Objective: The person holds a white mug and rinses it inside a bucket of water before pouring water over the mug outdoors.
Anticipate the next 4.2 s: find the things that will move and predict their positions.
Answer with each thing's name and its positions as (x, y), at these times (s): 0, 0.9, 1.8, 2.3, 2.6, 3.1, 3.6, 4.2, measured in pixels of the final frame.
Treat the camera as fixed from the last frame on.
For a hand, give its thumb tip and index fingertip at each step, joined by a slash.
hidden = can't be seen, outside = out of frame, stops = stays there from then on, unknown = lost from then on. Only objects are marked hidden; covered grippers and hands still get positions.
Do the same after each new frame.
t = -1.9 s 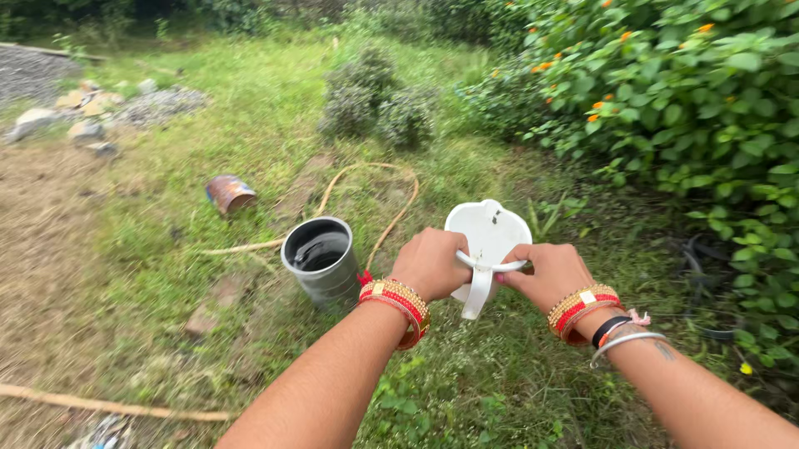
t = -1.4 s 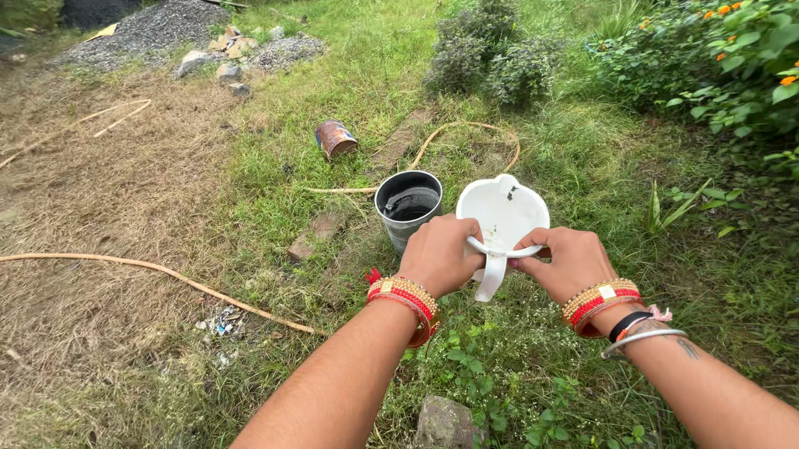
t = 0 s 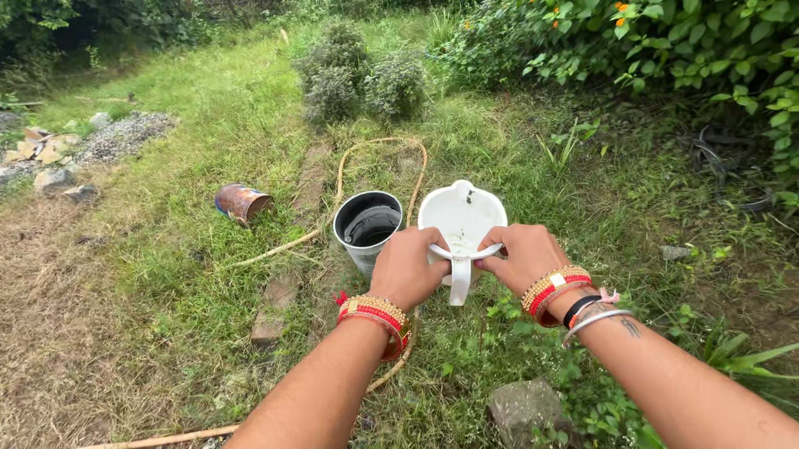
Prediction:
white plastic mug: (461, 233) (401, 233) (386, 146) (370, 131) (362, 134) (368, 154) (374, 170) (376, 221)
left hand: (452, 268)/(443, 252) (393, 265)/(385, 250) (381, 164)/(374, 158) (364, 144)/(360, 141) (354, 149)/(350, 145) (359, 167)/(358, 163) (367, 182)/(365, 178) (370, 232)/(369, 226)
right hand: (477, 264)/(486, 253) (420, 257)/(426, 246) (401, 161)/(406, 155) (383, 147)/(388, 141) (373, 150)/(378, 148) (376, 169)/(382, 166) (383, 184)/(387, 179) (384, 233)/(385, 229)

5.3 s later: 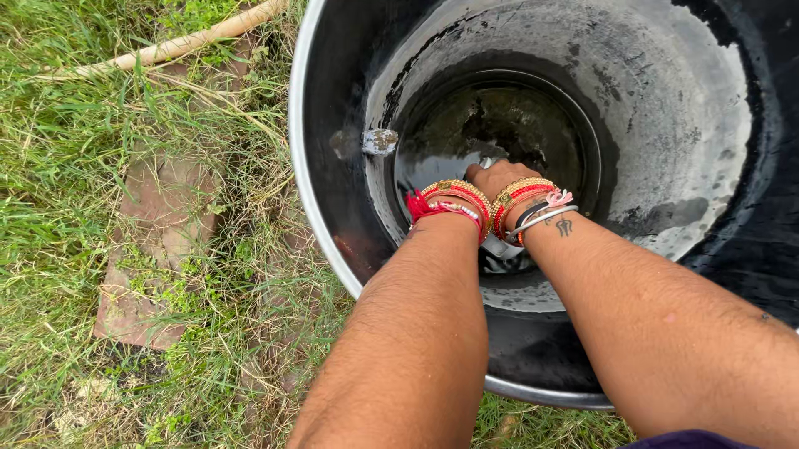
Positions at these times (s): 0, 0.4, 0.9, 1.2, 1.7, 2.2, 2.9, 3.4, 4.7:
white plastic mug: (492, 210) (479, 206) (473, 211) (473, 206) (463, 204) (479, 142) hidden hidden hidden
left hand: (473, 225)/(468, 209) (477, 221)/(468, 211) (473, 216)/(464, 205) (472, 211)/(462, 198) (470, 207)/(456, 192) (476, 180)/(419, 124) unknown
right hand: (473, 205)/(474, 176) (475, 210)/(482, 191) (484, 222)/(483, 198) (484, 224)/(486, 208) (474, 217)/(478, 198) (481, 192)/(495, 173) unknown

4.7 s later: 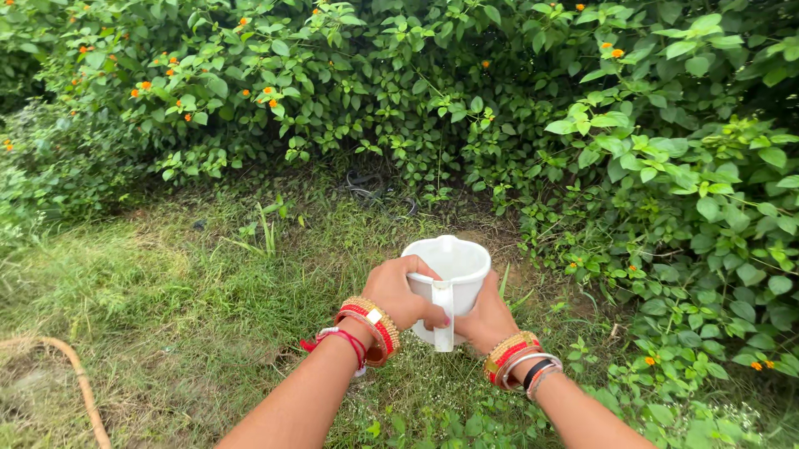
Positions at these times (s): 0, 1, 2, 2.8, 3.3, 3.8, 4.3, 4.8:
white plastic mug: (446, 287) (450, 232) (457, 215) (470, 209) (469, 222) (466, 227) stops
left hand: (443, 323)/(430, 287) (444, 248)/(427, 205) (447, 222)/(448, 194) (464, 217)/(440, 184) (461, 221)/(449, 198) (460, 221)/(445, 203) (458, 222)/(443, 207) (457, 222)/(439, 207)
right hand: (428, 322)/(473, 262) (438, 250)/(478, 214) (446, 228)/(484, 204) (464, 221)/(489, 200) (462, 230)/(482, 214) (458, 232)/(470, 219) (457, 231)/(467, 216) (456, 231)/(462, 221)

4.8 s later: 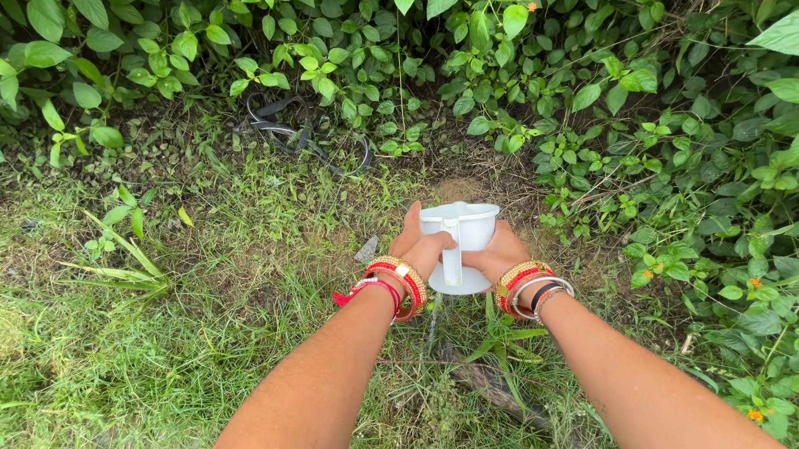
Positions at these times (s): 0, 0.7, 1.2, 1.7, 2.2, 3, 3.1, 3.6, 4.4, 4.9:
left hand: (451, 244)/(411, 203) (451, 242)/(410, 205) (451, 241)/(411, 204) (450, 239)/(409, 205) (449, 237)/(407, 205) (451, 236)/(411, 204) (450, 235)/(410, 204) (449, 236)/(410, 206) (453, 228)/(413, 205) (455, 225)/(413, 207)
right hand: (448, 256)/(454, 228) (449, 255)/(471, 224) (450, 254)/(472, 226) (451, 255)/(462, 229) (450, 253)/(469, 229) (451, 254)/(464, 231) (450, 252)/(466, 230) (450, 252)/(470, 231) (449, 251)/(462, 237) (447, 253)/(458, 240)

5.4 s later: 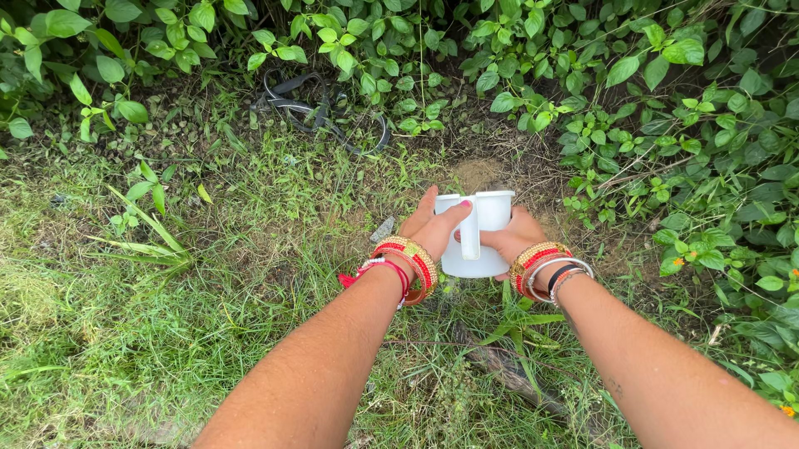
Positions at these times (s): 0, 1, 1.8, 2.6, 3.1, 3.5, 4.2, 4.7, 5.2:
left hand: (467, 206)/(429, 189) (465, 209)/(428, 190) (463, 209)/(429, 191) (462, 209)/(428, 192) (464, 210)/(425, 196) (467, 204)/(426, 196) (467, 201)/(457, 199) (468, 208)/(439, 206) (469, 213)/(438, 211)

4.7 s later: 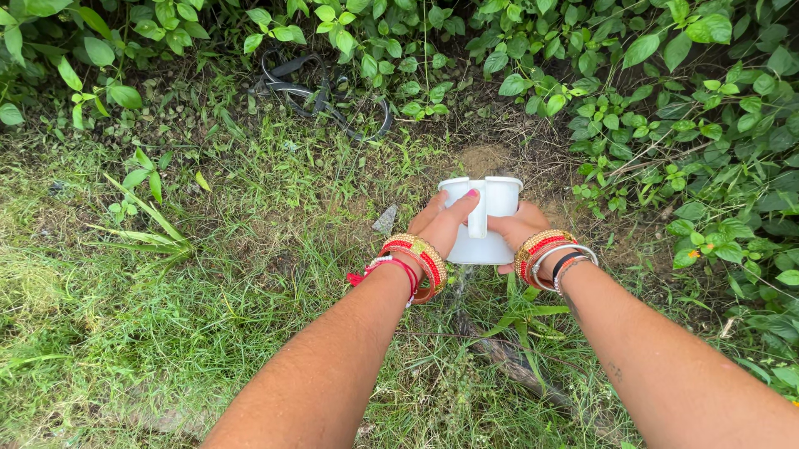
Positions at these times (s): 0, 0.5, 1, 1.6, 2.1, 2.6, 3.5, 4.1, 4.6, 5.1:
white plastic mug: (479, 220) (481, 223) (480, 222) (480, 217) (479, 214) (480, 214) (483, 212) (489, 202) stops
left hand: (474, 195)/(443, 193) (475, 200)/(443, 198) (473, 199)/(448, 201) (474, 197)/(448, 199) (471, 193)/(447, 194) (473, 194)/(453, 195) (476, 195)/(451, 198) (483, 179)/(458, 184) stops
right hand: (476, 219)/(486, 218) (478, 221)/(486, 218) (480, 218)/(486, 218) (483, 214)/(489, 216) (482, 211)/(490, 215) (486, 211)/(492, 213) (485, 207)/(493, 210) (495, 194)/(506, 202) (494, 194)/(508, 205) (489, 193)/(503, 208)

